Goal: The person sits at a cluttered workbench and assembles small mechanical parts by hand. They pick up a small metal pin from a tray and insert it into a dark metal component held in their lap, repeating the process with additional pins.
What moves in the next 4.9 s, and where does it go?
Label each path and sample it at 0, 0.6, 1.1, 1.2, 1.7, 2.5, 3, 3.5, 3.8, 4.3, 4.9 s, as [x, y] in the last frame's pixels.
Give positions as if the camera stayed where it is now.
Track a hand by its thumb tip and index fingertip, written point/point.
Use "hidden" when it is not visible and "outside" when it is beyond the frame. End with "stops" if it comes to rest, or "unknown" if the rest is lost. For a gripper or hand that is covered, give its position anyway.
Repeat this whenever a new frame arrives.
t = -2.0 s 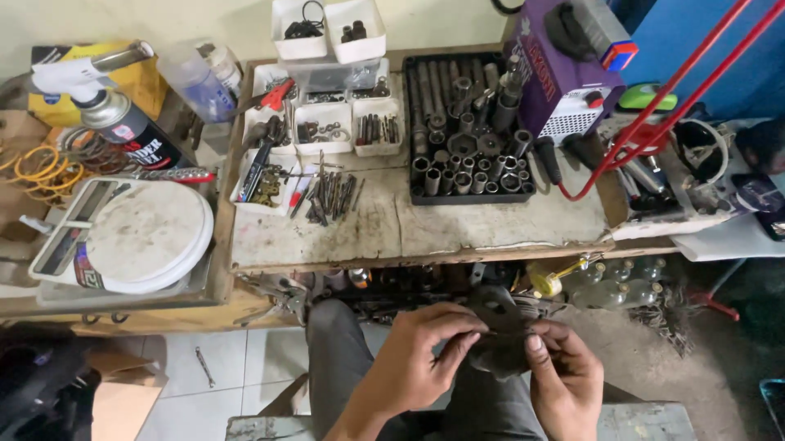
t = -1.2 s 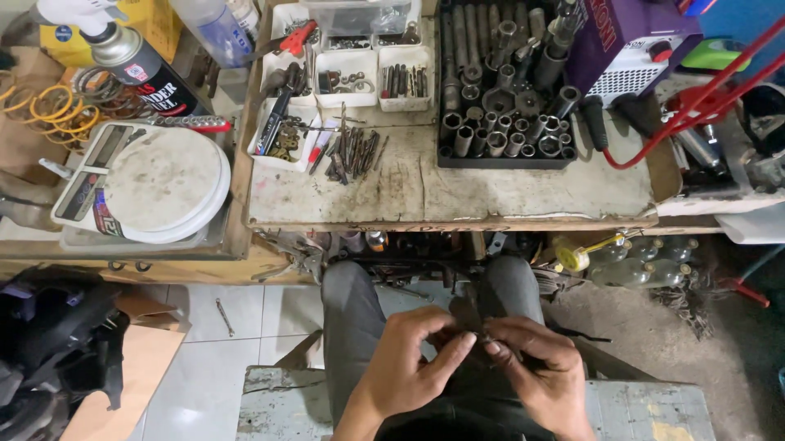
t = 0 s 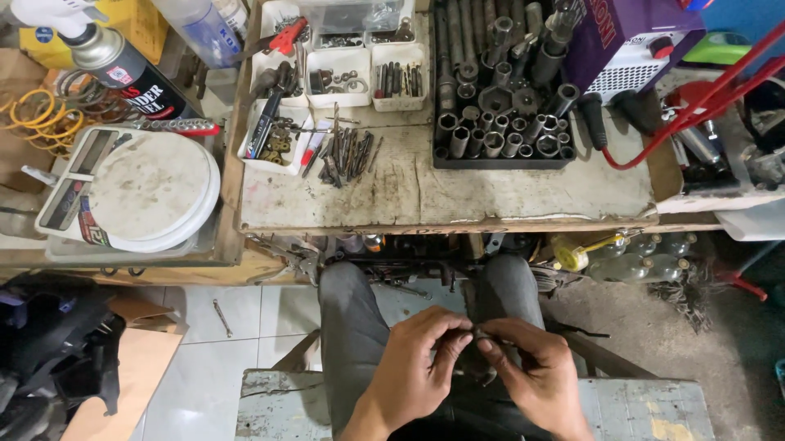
dark metal bracket: [478, 348] [475, 352] [477, 348] [477, 348] [469, 344] [482, 349] [470, 336] [467, 332] [473, 348] [474, 349] [465, 335]
left hand: [467, 339]/[469, 331] [470, 353]/[462, 346] [478, 342]/[479, 320] [478, 343]/[479, 326] [471, 348]/[485, 338] [482, 342]/[487, 332] [480, 341]/[481, 327] [478, 346]/[485, 332] [471, 340]/[474, 327] [467, 335]/[470, 325] [459, 325]/[461, 322]
right hand: [487, 347]/[482, 331] [497, 349]/[487, 333] [489, 332]/[482, 335] [491, 331]/[490, 348] [490, 347]/[479, 341] [497, 327]/[492, 352] [503, 324]/[488, 339] [489, 337]/[479, 332] [478, 343]/[477, 335] [487, 339]/[473, 332] [476, 344]/[468, 327]

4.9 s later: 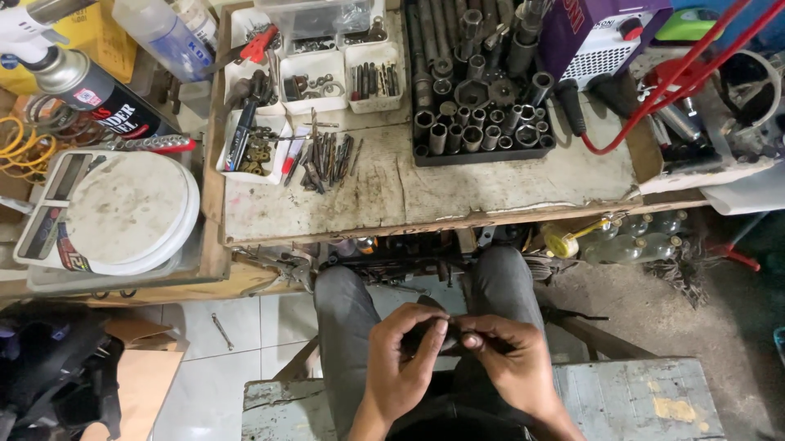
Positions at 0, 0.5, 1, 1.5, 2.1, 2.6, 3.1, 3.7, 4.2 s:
small silver pin: hidden hidden hidden [451, 323] [439, 316] [439, 314] [433, 332] stops
left hand: [446, 324]/[448, 321] [457, 334]/[459, 322] [452, 335]/[457, 316] [443, 326]/[444, 318] [435, 319]/[436, 313] [433, 318]/[433, 310] [425, 327]/[424, 326] [433, 330]/[433, 330] [436, 330]/[435, 327]
right hand: [467, 341]/[458, 324] [468, 339]/[462, 318] [467, 342]/[468, 337] [474, 335]/[462, 318] [464, 326]/[458, 313] [463, 323]/[457, 309] [462, 340]/[453, 327] [452, 356]/[452, 334] [459, 343]/[451, 323]

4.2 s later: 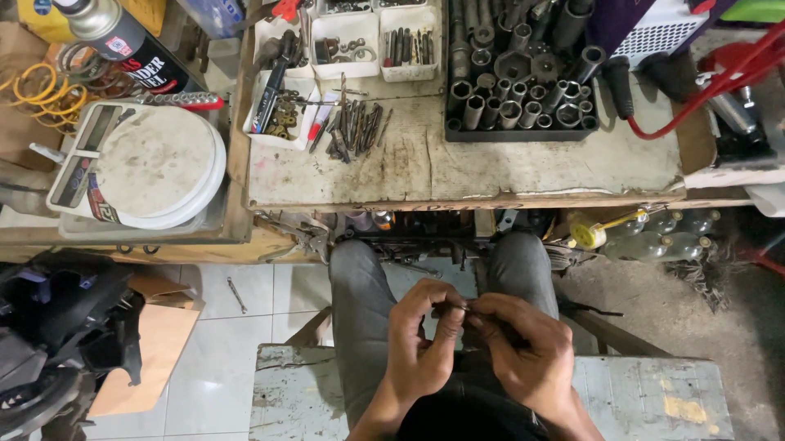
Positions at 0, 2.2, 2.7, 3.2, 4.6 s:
dark metal bracket: [483, 326] hidden hidden hidden [469, 341]
thin steel pin: hidden hidden [341, 146] [362, 184] [432, 329]
left hand: [464, 309]/[463, 306] [383, 88]/[383, 80] [346, 161]/[335, 121] [361, 194]/[350, 183] [439, 349]/[415, 348]

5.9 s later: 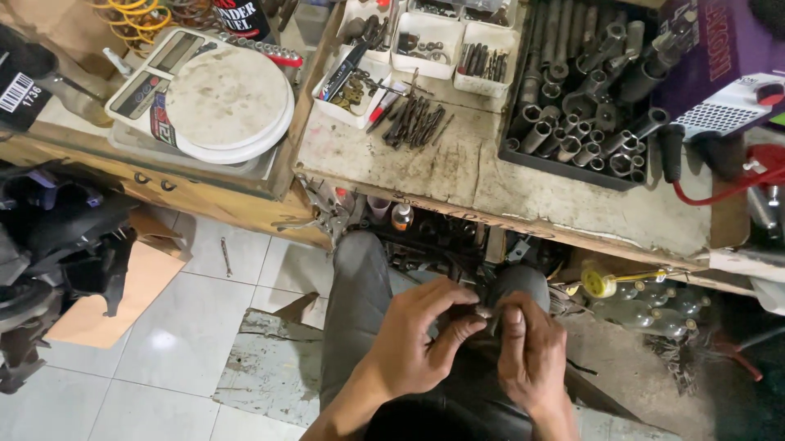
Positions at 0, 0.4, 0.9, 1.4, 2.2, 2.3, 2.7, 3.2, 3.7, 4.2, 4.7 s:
dark metal bracket: [494, 323] [499, 315] [504, 323] [500, 324] [496, 309] [494, 309] [494, 329] [493, 323] [494, 323] [482, 328] [479, 328]
left hand: [479, 324]/[479, 309] [493, 324]/[476, 335] [500, 332]/[496, 306] [484, 326]/[503, 312] [494, 331]/[496, 306] [492, 325]/[488, 315] [487, 333]/[499, 326] [487, 330]/[496, 314] [490, 331]/[493, 316] [430, 411]/[413, 424] [424, 417]/[422, 401]
right hand: [512, 310]/[497, 312] [525, 311]/[510, 320] [529, 305]/[511, 313] [521, 305]/[500, 313] [517, 305]/[502, 316] [515, 309]/[503, 320] [509, 312]/[500, 337] [518, 310]/[506, 329] [518, 306]/[500, 322] [513, 304]/[499, 326] [508, 302]/[498, 325]

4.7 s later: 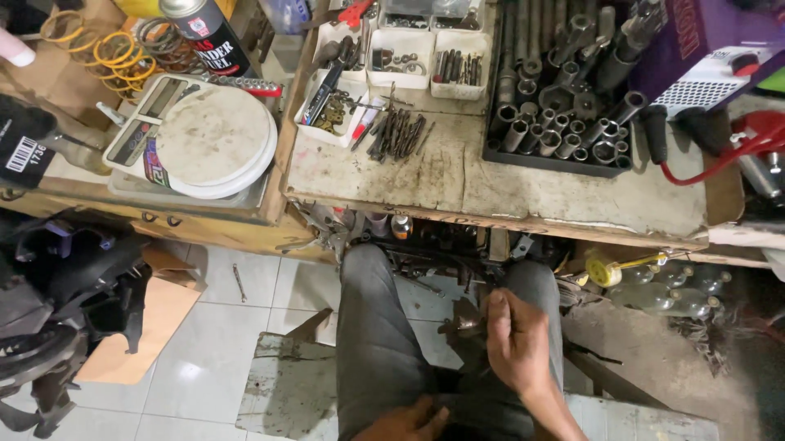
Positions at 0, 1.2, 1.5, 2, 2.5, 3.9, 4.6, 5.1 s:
dark metal bracket: [471, 328] [480, 315] [465, 297] [470, 324] [472, 312] [466, 324] [473, 336] [472, 339]
thin steel pin: [466, 325] hidden hidden [459, 306] hidden hidden hidden hidden
left hand: [438, 424]/[435, 408] [456, 313]/[461, 300] [455, 312]/[458, 293] [459, 317]/[460, 295] [449, 316]/[438, 276] [452, 337]/[459, 291] [452, 318]/[444, 351] [449, 320]/[453, 329]
right hand: [496, 298]/[490, 323] [488, 305]/[494, 291] [487, 321]/[481, 295] [484, 320]/[478, 306] [484, 331]/[482, 314] [480, 337]/[476, 320] [496, 347]/[480, 325] [482, 344]/[474, 325]

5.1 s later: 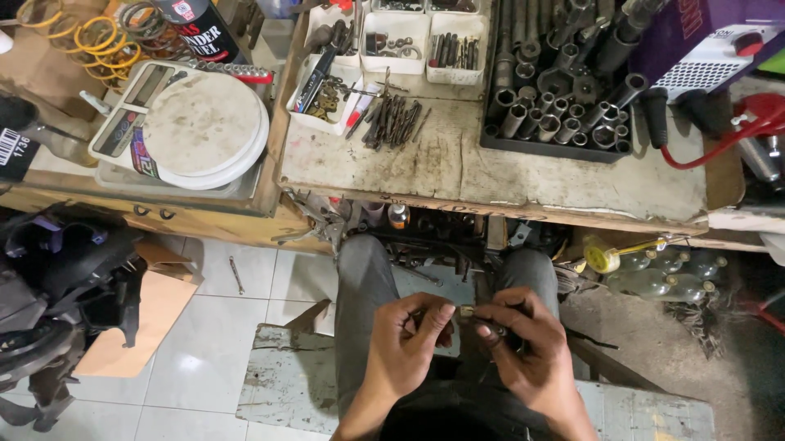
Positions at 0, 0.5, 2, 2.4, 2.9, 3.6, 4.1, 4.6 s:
dark metal bracket: [476, 328] [480, 323] [491, 325] [491, 338] [482, 323] [469, 325] [475, 322] [488, 318]
left hand: [453, 309]/[456, 319] [462, 317]/[463, 309] [478, 334]/[472, 324] [476, 336]/[479, 327] [462, 314]/[472, 317] [454, 315]/[462, 317] [447, 314]/[458, 313] [439, 308]/[452, 310]
right hand: [486, 333]/[477, 315] [493, 325]/[497, 307] [507, 312]/[502, 300] [509, 310]/[502, 301] [501, 325]/[506, 315] [487, 323]/[490, 318] [498, 313]/[501, 308] [518, 312]/[522, 306]

